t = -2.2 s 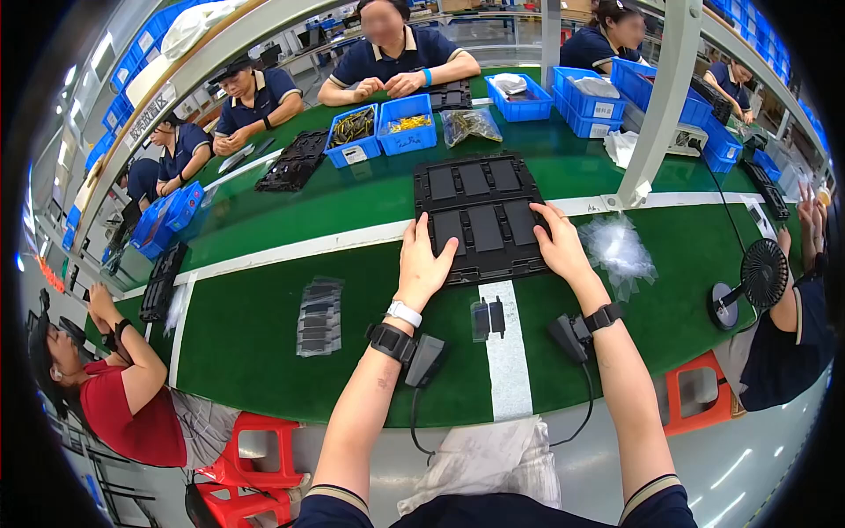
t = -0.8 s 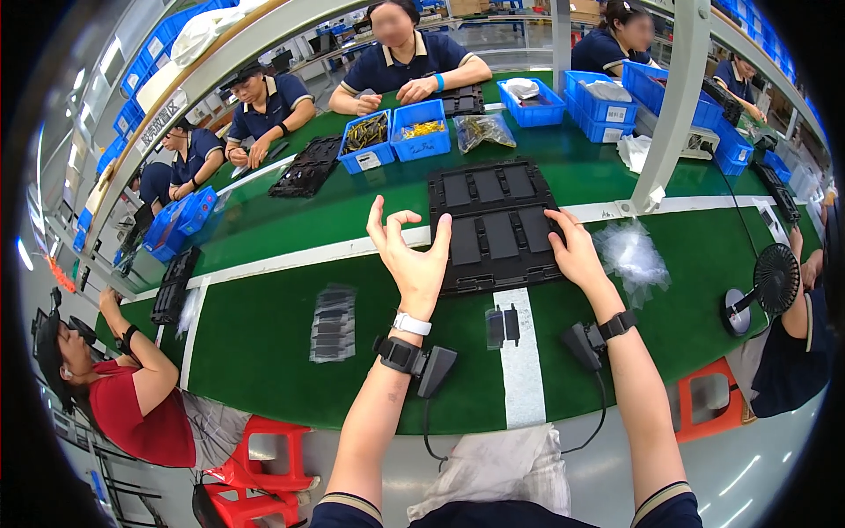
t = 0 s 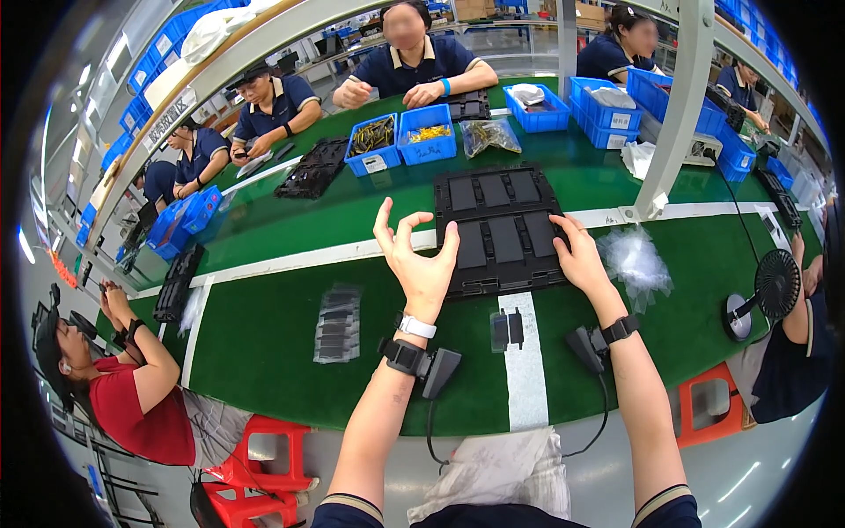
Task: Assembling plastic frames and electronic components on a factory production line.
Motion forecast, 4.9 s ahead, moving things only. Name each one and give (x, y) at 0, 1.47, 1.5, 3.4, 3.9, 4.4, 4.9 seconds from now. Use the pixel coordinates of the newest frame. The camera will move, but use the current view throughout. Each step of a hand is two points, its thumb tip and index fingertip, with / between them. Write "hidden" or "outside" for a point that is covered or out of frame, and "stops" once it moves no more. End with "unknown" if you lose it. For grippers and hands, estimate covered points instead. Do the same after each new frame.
left hand: (451, 226)/(431, 219) (477, 255)/(441, 226) stops

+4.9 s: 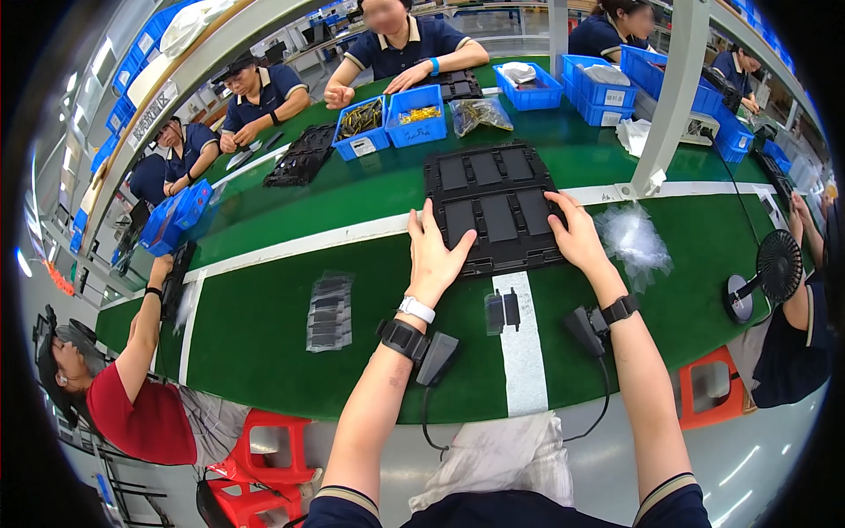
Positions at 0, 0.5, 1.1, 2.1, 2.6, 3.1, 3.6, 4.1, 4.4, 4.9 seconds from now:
left hand: (472, 235)/(428, 202) (460, 213)/(412, 195) (453, 211)/(412, 193) (475, 241)/(449, 213) unknown

